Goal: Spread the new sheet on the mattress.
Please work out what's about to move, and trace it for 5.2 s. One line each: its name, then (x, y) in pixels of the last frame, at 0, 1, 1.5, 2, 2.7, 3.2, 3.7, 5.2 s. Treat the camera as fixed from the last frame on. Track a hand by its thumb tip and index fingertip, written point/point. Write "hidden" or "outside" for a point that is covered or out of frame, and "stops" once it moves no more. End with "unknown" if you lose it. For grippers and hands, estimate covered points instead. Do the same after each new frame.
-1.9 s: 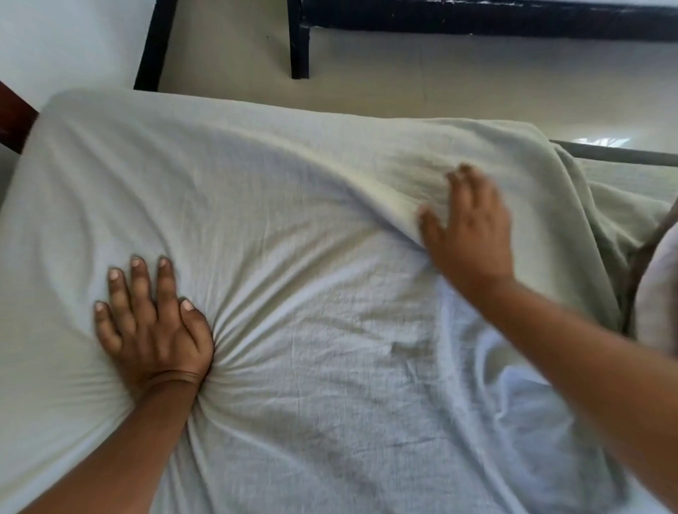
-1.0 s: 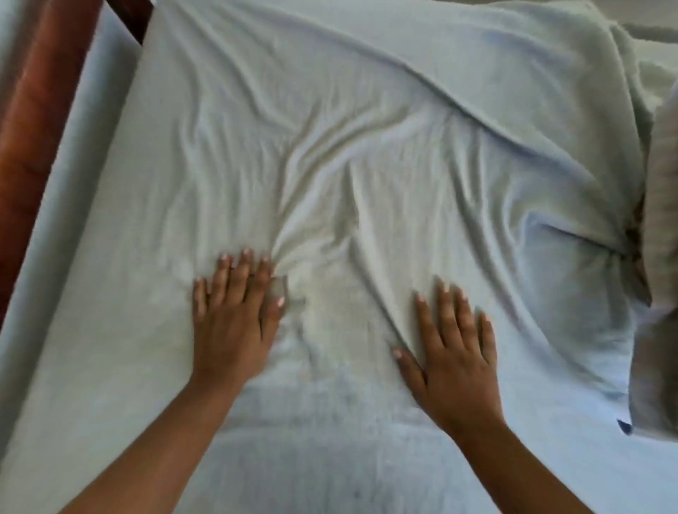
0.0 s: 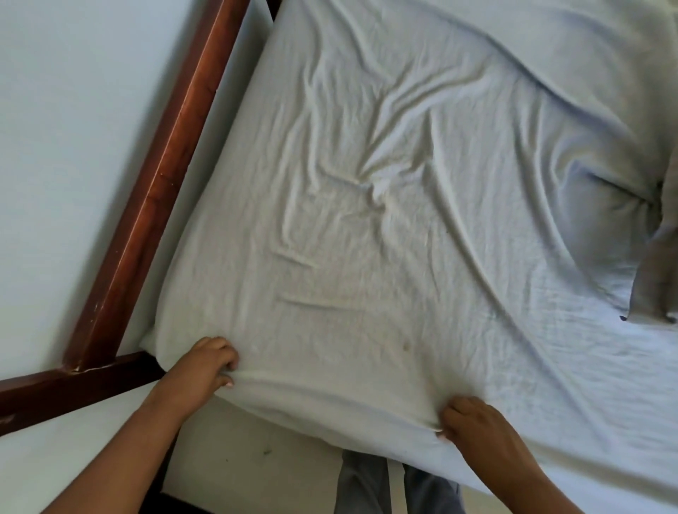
light grey bed sheet: (413, 233) (413, 223) (445, 229) outside stops
beige pillow: (659, 265) (659, 265) (659, 265) (659, 265) outside outside (359, 198) (267, 177)
left hand: (230, 388)/(232, 376) (199, 355)/(163, 331) (437, 310)/(415, 262) (677, 262)/(657, 255) outside unknown
right hand: (451, 452)/(460, 445) (468, 407)/(507, 356) (474, 342)/(493, 294) outside outside unknown

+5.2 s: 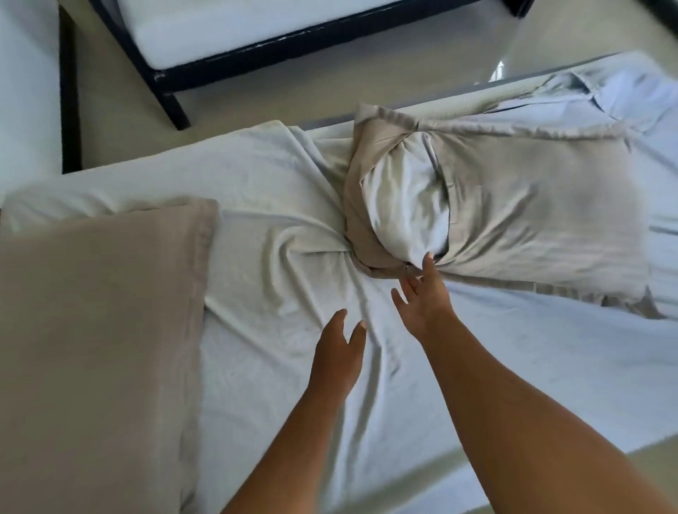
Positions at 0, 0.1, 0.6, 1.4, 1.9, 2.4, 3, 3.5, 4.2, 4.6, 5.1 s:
beige pillow: (498, 207) (501, 202) (531, 206) (437, 272) (181, 402) outside outside (158, 325) stops
left hand: (362, 320)/(346, 306) (384, 312)/(362, 292) (447, 312)/(445, 262) (319, 279)/(332, 288) (47, 366)/(81, 384) outside outside/(47, 512) (377, 497)/(315, 436) outside/(624, 396) outside outside
right hand: (424, 249)/(409, 259) (454, 223)/(432, 241) (483, 245)/(469, 251) (491, 305)/(449, 334) (364, 338)/(340, 357) (47, 461)/(78, 448) outside/(228, 475) (452, 498)/(443, 400) outside outside outside

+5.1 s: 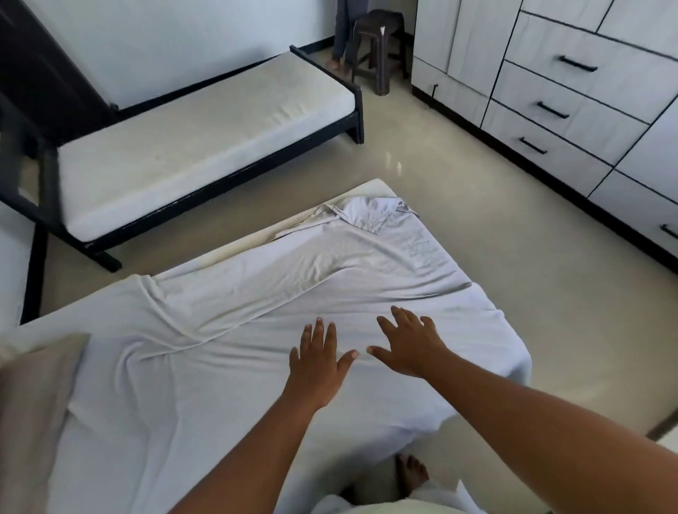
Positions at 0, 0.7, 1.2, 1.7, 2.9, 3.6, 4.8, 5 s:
light grey bed sheet: (260, 355) (260, 355) (260, 355) (260, 355) (260, 355) (260, 355) (325, 339) (312, 316)
left hand: (353, 352)/(330, 323) (389, 311)/(362, 295) (471, 252)/(436, 245) (495, 237)/(454, 235) (484, 154)/(456, 173) (396, 157)/(377, 179) (356, 193)/(352, 213) (362, 176)/(358, 202)
right hand: (364, 347)/(381, 315) (414, 303)/(415, 283) (491, 250)/(477, 233) (502, 234)/(482, 216) (487, 141)/(464, 138) (408, 140)/(387, 140) (352, 188)/(352, 192) (364, 175)/(362, 171)

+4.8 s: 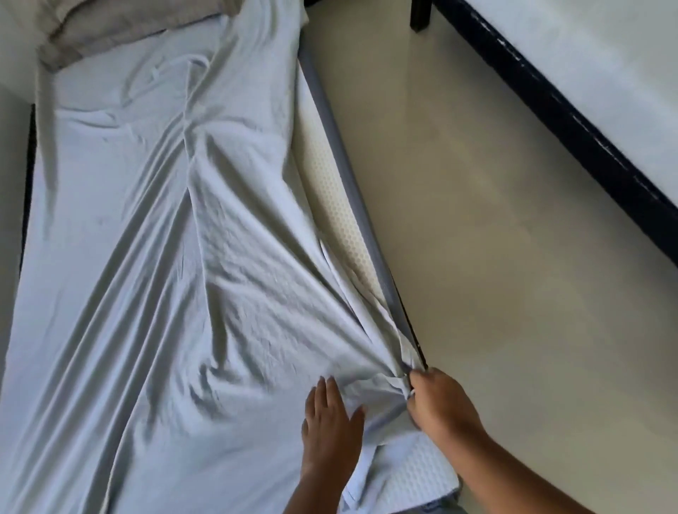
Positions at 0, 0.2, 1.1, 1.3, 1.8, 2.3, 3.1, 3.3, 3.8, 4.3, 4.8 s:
light grey bed sheet: (180, 286) (217, 272) (229, 287) (224, 288) (220, 294) (213, 283) (214, 295) (218, 289) (215, 273) (231, 260) (239, 257)
left hand: (366, 398)/(325, 372) (414, 434)/(370, 395) (443, 499)/(422, 459) (385, 506)/(362, 474) outside (343, 502)/(299, 437) (403, 425)/(373, 363) (409, 428)/(385, 363) (404, 337)/(378, 281) (405, 333)/(389, 269) (408, 336)/(396, 272)
right hand: (415, 392)/(415, 388) (471, 441)/(490, 441) (516, 456)/(534, 443) (407, 458)/(439, 444) (487, 457)/(502, 464) (386, 490)/(373, 419) (419, 350)/(424, 357) (464, 389)/(471, 397) (391, 243)/(396, 247) (419, 239)/(428, 242) (438, 240)/(443, 233)

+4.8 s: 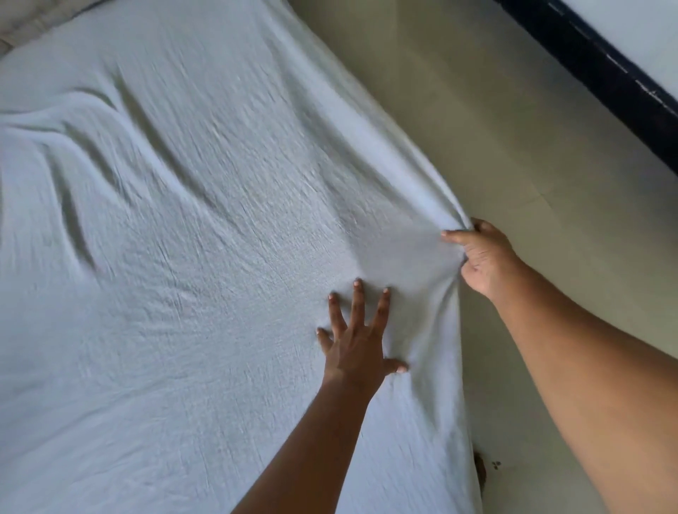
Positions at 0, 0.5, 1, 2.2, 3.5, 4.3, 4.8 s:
light grey bed sheet: (217, 265) (188, 287) (137, 325) outside outside outside (45, 262)
left hand: (405, 366)/(386, 287) (370, 393)/(329, 322) (330, 491)/(310, 413) outside outside outside outside
right hand: (438, 239)/(445, 227) (323, 327)/(337, 298) (315, 424)/(337, 364) outside outside outside (15, 328)/(26, 286)

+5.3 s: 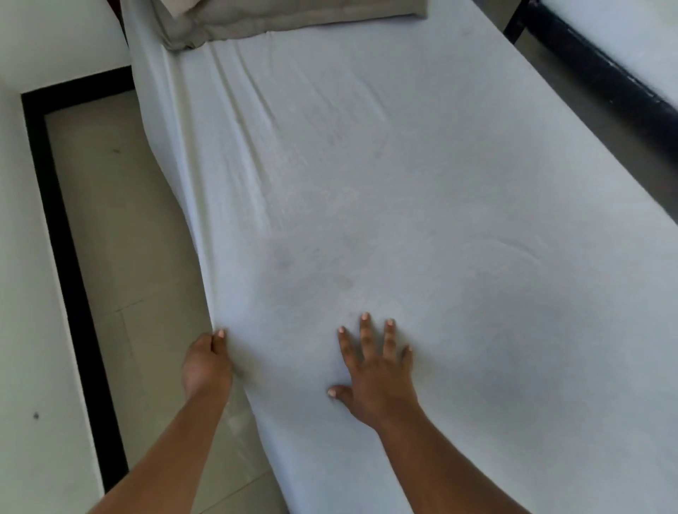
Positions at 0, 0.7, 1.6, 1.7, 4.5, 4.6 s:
light grey bed sheet: (424, 244) (405, 236) (381, 231) (383, 240) hidden hidden
left hand: (215, 332)/(219, 356) (215, 269)/(215, 281) (234, 279)/(228, 294) (235, 320)/(253, 335) unknown
right hand: (329, 383)/(344, 324) (324, 317)/(335, 257) (324, 321)/(330, 260) (322, 317)/(332, 267) unknown

